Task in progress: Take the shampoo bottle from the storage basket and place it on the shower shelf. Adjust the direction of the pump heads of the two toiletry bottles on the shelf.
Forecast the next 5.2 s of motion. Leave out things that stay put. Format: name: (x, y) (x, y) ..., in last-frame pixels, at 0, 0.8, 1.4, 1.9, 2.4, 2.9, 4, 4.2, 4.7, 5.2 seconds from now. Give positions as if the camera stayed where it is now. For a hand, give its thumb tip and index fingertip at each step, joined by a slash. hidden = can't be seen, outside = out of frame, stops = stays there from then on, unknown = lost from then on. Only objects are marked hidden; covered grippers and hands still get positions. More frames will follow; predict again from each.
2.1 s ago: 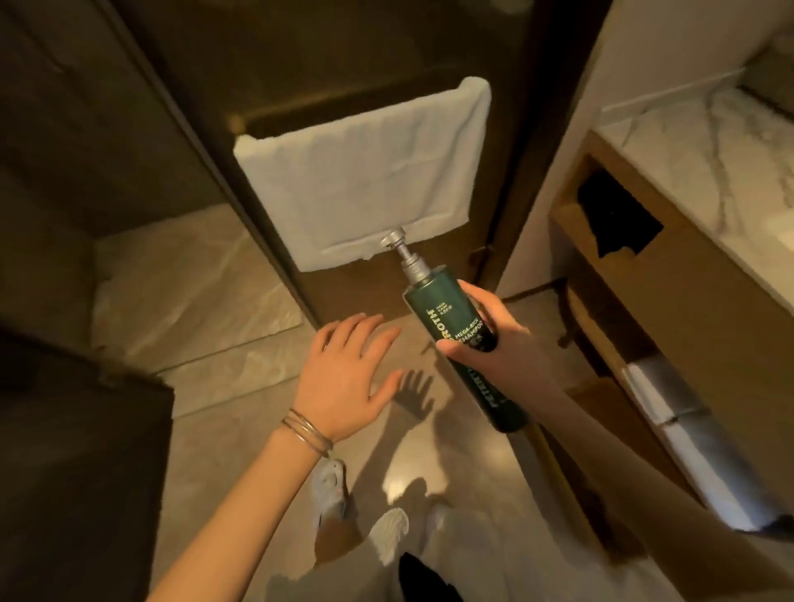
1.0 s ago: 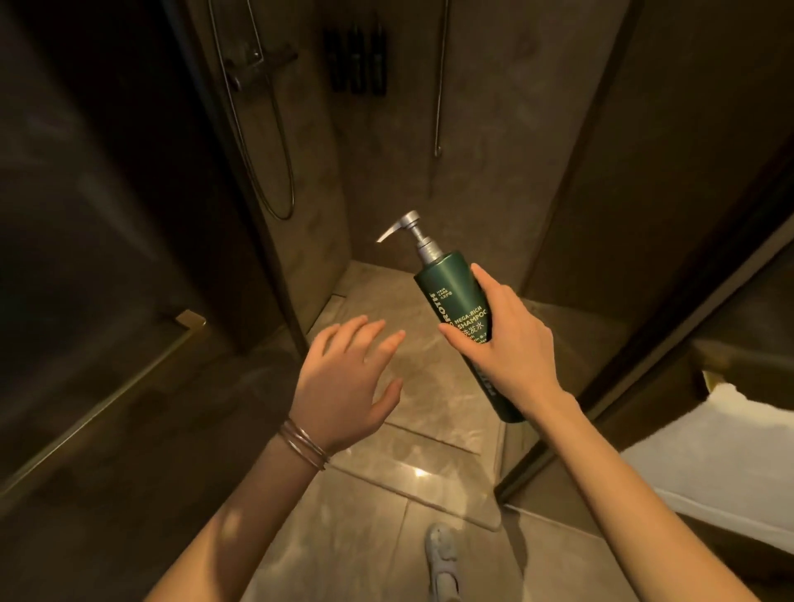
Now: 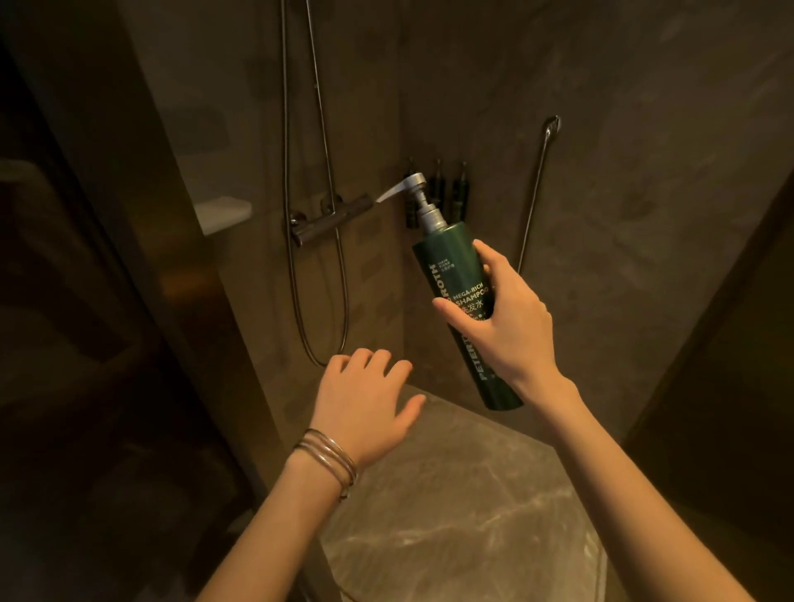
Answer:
green shampoo pump bottle: (463, 299) (382, 174) (270, 145) (189, 136) (173, 135) (165, 143) (175, 135) stops
green conditioner pump bottle: hidden (100, 153) (100, 153) (100, 153) (100, 153) (97, 159) (124, 148) stops
left hand: (419, 395)/(398, 379) (364, 235)/(340, 243) (263, 199)/(231, 189) (198, 192)/(164, 182) (189, 199)/(154, 188) (148, 199)/(84, 175) (149, 137)/(66, 90) (140, 148)/(71, 109) (140, 151)/(80, 120) (160, 190)/(93, 149)
right hand: (436, 300)/(474, 241) (361, 178)/(363, 143) (256, 151)/(252, 117) (175, 142)/(169, 105) (165, 141)/(152, 106) (187, 185)/(167, 163) (156, 66)/(147, 55) (90, 27)/(73, 15) (49, 32)/(48, 31) (103, 57)/(58, 34)

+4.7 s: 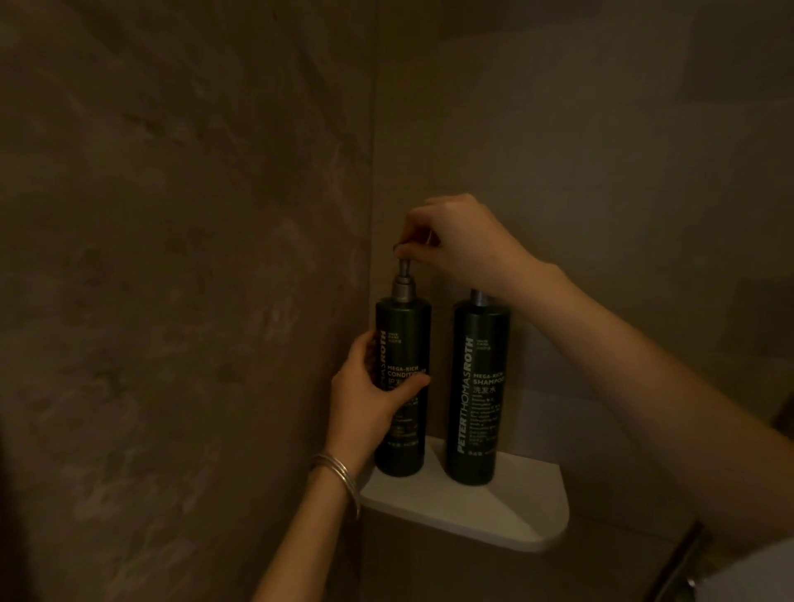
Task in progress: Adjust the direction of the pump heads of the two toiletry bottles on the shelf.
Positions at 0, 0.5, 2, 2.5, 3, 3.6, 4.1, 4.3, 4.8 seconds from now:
green conditioner pump bottle: (402, 372) (403, 373) (400, 361) (398, 360) (376, 358) stops
left hand: (426, 378)/(392, 327) (426, 430)/(389, 357) (415, 423)/(376, 367) (359, 467)/(360, 422) (359, 455)/(357, 405) (408, 444)/(369, 374) (413, 443)/(365, 374) (414, 445)/(365, 375) (411, 453)/(362, 381)
right hand: (396, 246)/(405, 244) (434, 272)/(398, 249) (457, 407)/(445, 389) (407, 427)/(424, 369) (381, 419)/(395, 380) (397, 249)/(375, 216) (384, 246)/(368, 238) (390, 250)/(372, 243) (395, 257)/(380, 221)

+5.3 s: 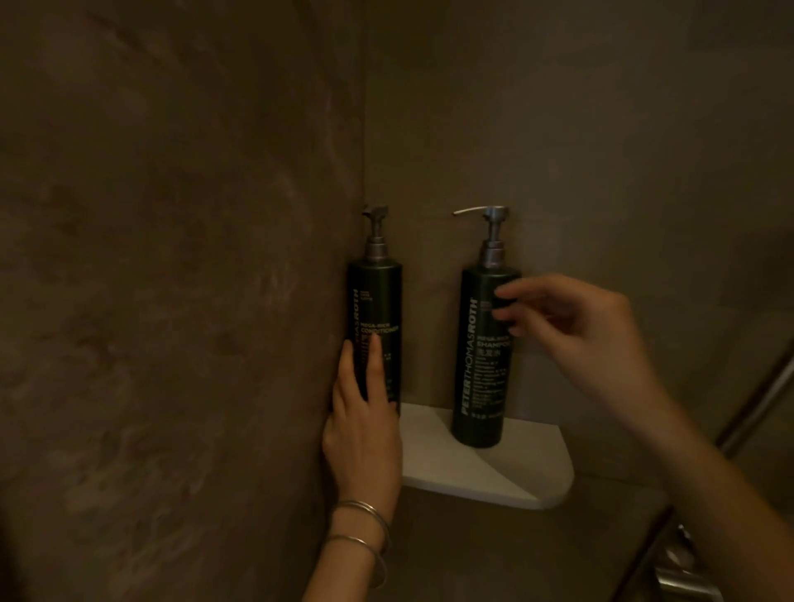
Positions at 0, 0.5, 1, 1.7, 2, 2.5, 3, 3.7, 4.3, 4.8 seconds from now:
green shampoo pump bottle: (485, 343) (485, 343) (480, 342) (480, 341) (481, 340) (470, 339) (468, 340) (461, 340) (426, 335) (425, 334)
left hand: (397, 419)/(372, 345) (390, 412)/(366, 346) (498, 412)/(454, 345) (497, 404)/(451, 345) (497, 406)/(450, 346) (489, 402)/(443, 342) (485, 400)/(439, 342) (397, 435)/(369, 384) stops
right hand: (513, 309)/(493, 293) (503, 365)/(509, 336) (499, 376)/(500, 356) (472, 210)/(453, 204) (490, 225)/(480, 214) (477, 263)/(474, 206) (490, 229)/(483, 181) (466, 387)/(475, 338) (426, 397)/(443, 337) (423, 396)/(438, 347)

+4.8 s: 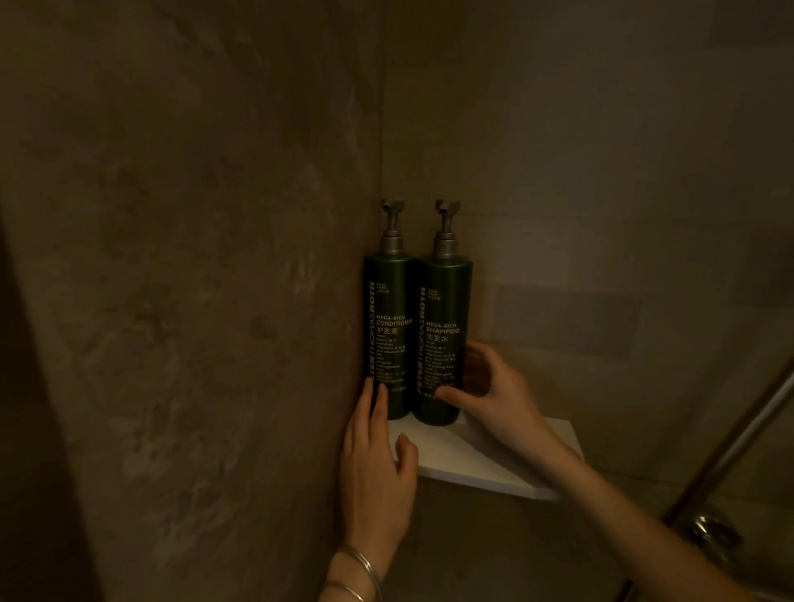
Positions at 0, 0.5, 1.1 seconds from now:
left hand: (405, 427)/(381, 379) (430, 412)/(417, 354) (416, 408)/(385, 354)
right hand: (437, 388)/(452, 340) (447, 359)/(464, 317) (441, 351)/(459, 313)

